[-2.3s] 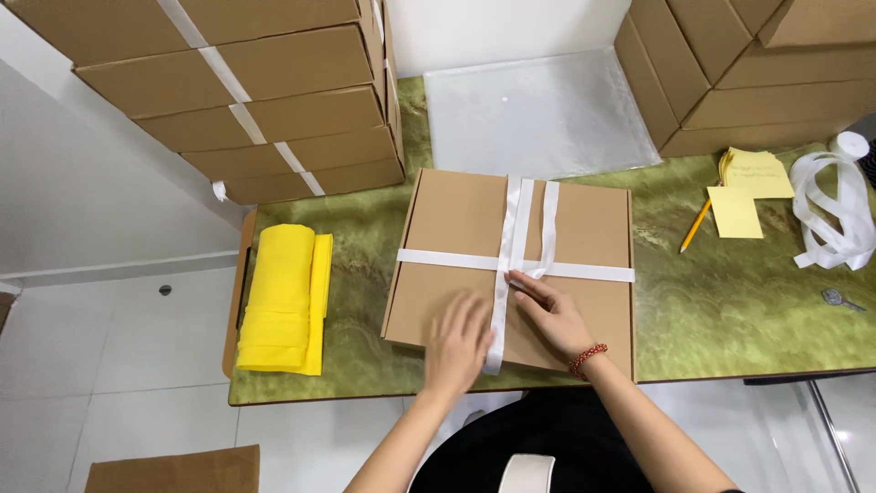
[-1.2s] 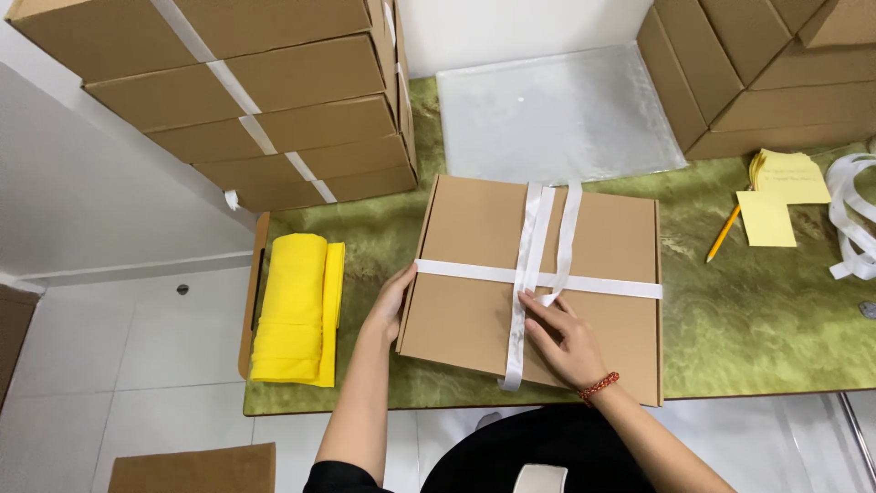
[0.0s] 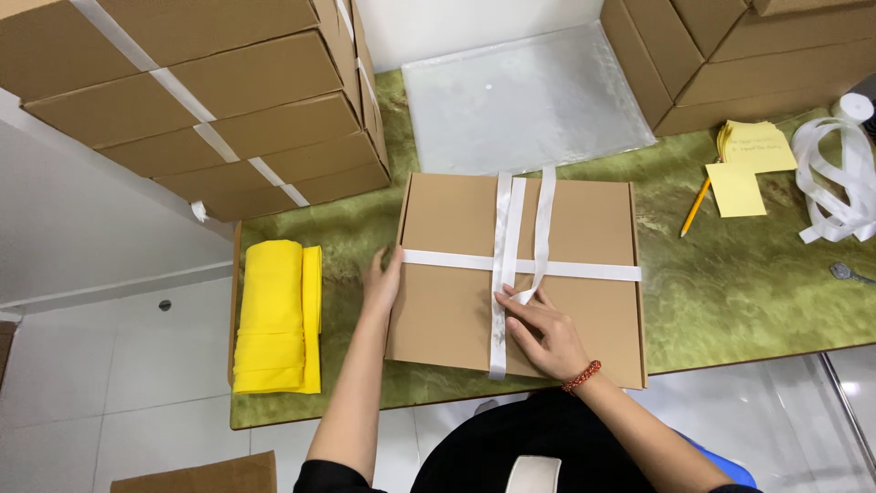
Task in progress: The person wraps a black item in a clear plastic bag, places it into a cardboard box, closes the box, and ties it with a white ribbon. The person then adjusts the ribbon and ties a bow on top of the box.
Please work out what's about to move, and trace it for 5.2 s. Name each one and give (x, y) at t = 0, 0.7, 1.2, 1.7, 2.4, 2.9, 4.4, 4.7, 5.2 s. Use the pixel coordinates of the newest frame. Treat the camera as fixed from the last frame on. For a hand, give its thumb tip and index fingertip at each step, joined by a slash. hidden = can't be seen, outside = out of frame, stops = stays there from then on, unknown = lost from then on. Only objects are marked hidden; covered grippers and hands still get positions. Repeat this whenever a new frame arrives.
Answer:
left hand: (405, 243)/(389, 247) (505, 284)/(500, 287) (506, 273)/(505, 275) (505, 275)/(505, 289) (502, 274)/(501, 272) (497, 271)/(496, 270) (495, 267)/(493, 265) (505, 254)/(504, 254) (497, 250)/(496, 262)
right hand: (508, 320)/(496, 297) (526, 314)/(508, 313) (491, 366)/(483, 376) (480, 477)/(465, 473) (503, 353)/(510, 356) (571, 206)/(581, 201) (577, 156)/(572, 153) (497, 199)/(493, 224) (608, 42)/(602, 48)

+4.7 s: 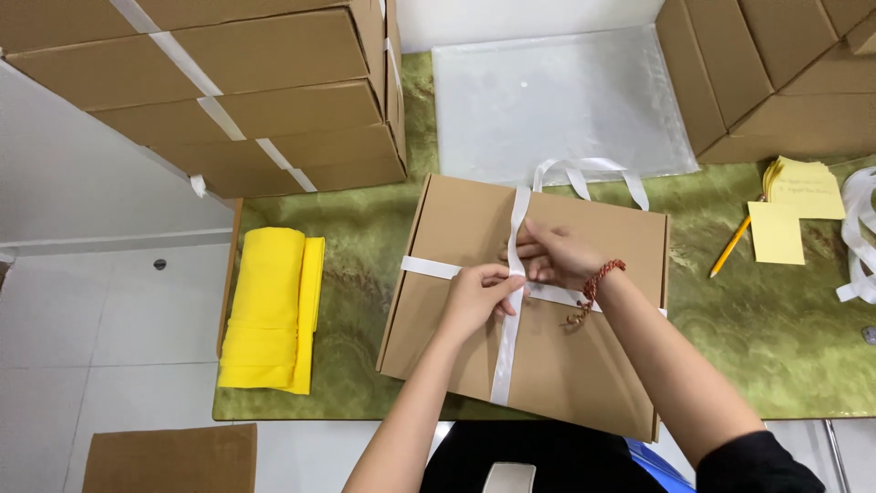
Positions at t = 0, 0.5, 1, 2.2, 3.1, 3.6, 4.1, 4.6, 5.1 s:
white satin ribbon: (516, 285) (507, 287) (522, 297) (513, 286) (501, 282) (492, 286) (508, 290) (502, 284) (512, 279)
left hand: (522, 282)/(520, 280) (514, 278)/(511, 290) (535, 275)/(532, 269) (441, 321)/(460, 325) (489, 299)/(504, 274) (496, 272)/(494, 254) (525, 247)/(519, 247) (464, 244)/(446, 224) (437, 284)/(406, 269)
right hand: (521, 220)/(511, 243) (681, 69)/(671, 75) (550, 204)/(521, 207) (520, 286)/(525, 276) (527, 278)/(521, 240) (523, 193)/(526, 192) (524, 183)/(535, 182) (496, 260)/(507, 253) (506, 248)/(516, 237)

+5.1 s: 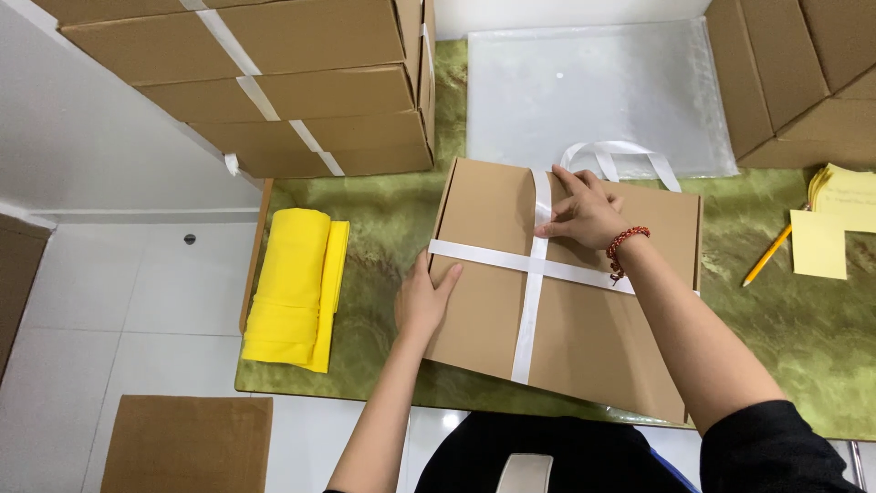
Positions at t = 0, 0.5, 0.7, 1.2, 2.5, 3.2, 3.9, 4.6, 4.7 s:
left hand: (461, 264)/(430, 249) (458, 277)/(428, 256) (463, 275)/(430, 245) (553, 240)/(534, 248) (538, 224)/(531, 218) (547, 218)/(535, 214) (542, 218)/(538, 175) (547, 213)/(534, 210) (544, 209)/(536, 212)
right hand: (533, 234)/(544, 224) (539, 223)/(546, 226) (536, 226)/(544, 227) (556, 182)/(560, 183) (552, 183)/(555, 185) outside (790, 47)/(767, 48) (564, 306)/(576, 291) (544, 319)/(556, 278)

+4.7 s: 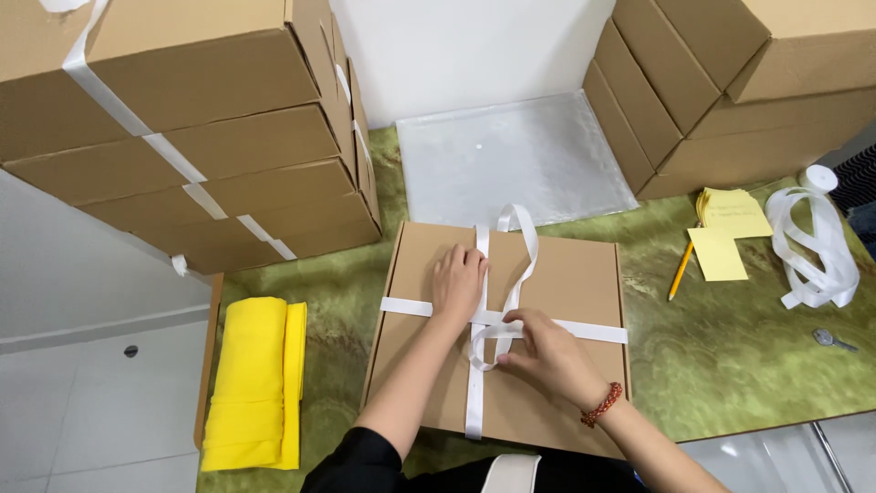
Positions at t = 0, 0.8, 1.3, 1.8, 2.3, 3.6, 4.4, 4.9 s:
left hand: (486, 262)/(479, 265) (550, 328)/(537, 307) (528, 268)/(536, 244) (508, 249)/(502, 240) (497, 329)/(502, 328) (520, 348)/(518, 346) (510, 410)/(500, 400) (512, 445)/(503, 438)
right hand: (504, 364)/(507, 323) (531, 261)/(521, 279) (556, 214)/(496, 250) (535, 279)/(524, 283) (525, 247)/(514, 260) (533, 340)/(506, 317) outside (526, 364)/(526, 361)

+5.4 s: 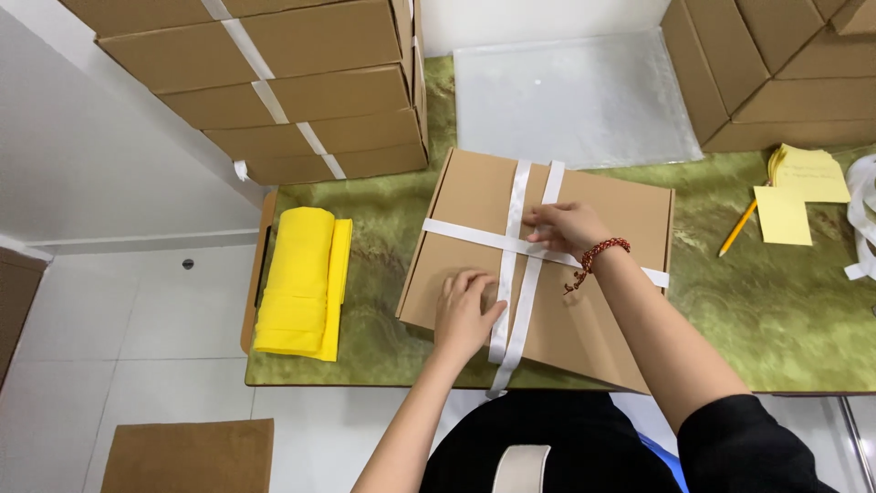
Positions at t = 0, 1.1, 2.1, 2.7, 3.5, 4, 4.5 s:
flat brown cardboard box: (542, 260) (543, 262) (545, 257) (551, 249) (549, 234) (547, 246) (536, 247)
white satin ribbon: (521, 246) (523, 250) (527, 244) (530, 236) (540, 223) (536, 232) (526, 236)
left hand: (503, 305)/(494, 282) (513, 295)/(495, 270) (444, 268)/(409, 250) (451, 269)/(418, 257) (448, 263)/(429, 257) (476, 245)/(448, 219) (531, 211)/(518, 229)
right hand: (533, 210)/(536, 212) (508, 197)/(523, 181) (514, 227)/(520, 206) (516, 208)/(517, 197) (524, 193)/(547, 194) (530, 188)/(528, 176) (544, 238)/(546, 227)

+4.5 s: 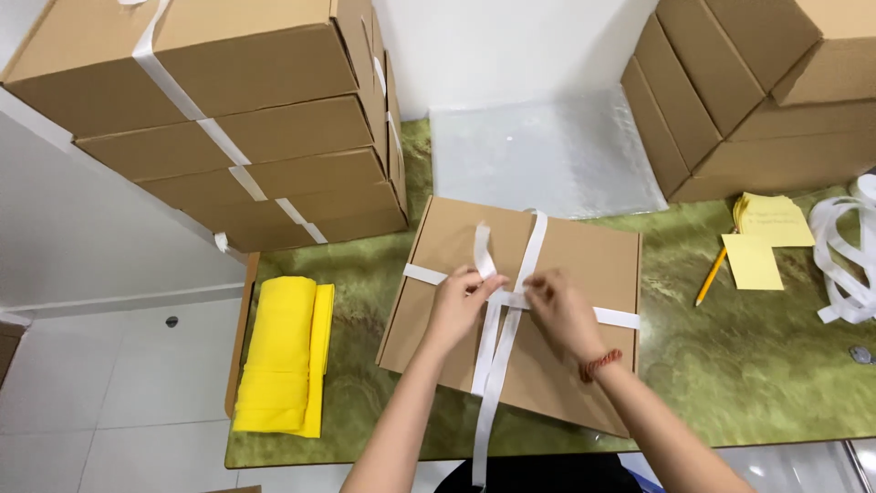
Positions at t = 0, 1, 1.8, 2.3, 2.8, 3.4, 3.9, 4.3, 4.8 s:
flat brown cardboard box: (517, 305) (521, 302) (520, 301) (518, 296) (524, 298) (546, 300) (541, 300) (547, 289) (542, 290)
white satin ribbon: (505, 299) (504, 303) (504, 290) (507, 288) (507, 279) (530, 294) (538, 292) (553, 269) (542, 263)
left hand: (508, 277)/(497, 294) (445, 401)/(453, 402) (436, 343)/(436, 339) (511, 299)/(494, 271) (446, 210)/(424, 183) (474, 279)/(463, 259) (542, 269)/(536, 263) (557, 245)/(551, 245) (571, 267)/(579, 265)
right hand: (524, 297)/(525, 285) (484, 394)/(480, 391) (558, 238)/(542, 221) (508, 288)/(517, 279) (571, 258)/(568, 254) (578, 269)/(577, 266) (573, 269)/(571, 268) (573, 248)/(566, 240) (516, 212)/(513, 214)

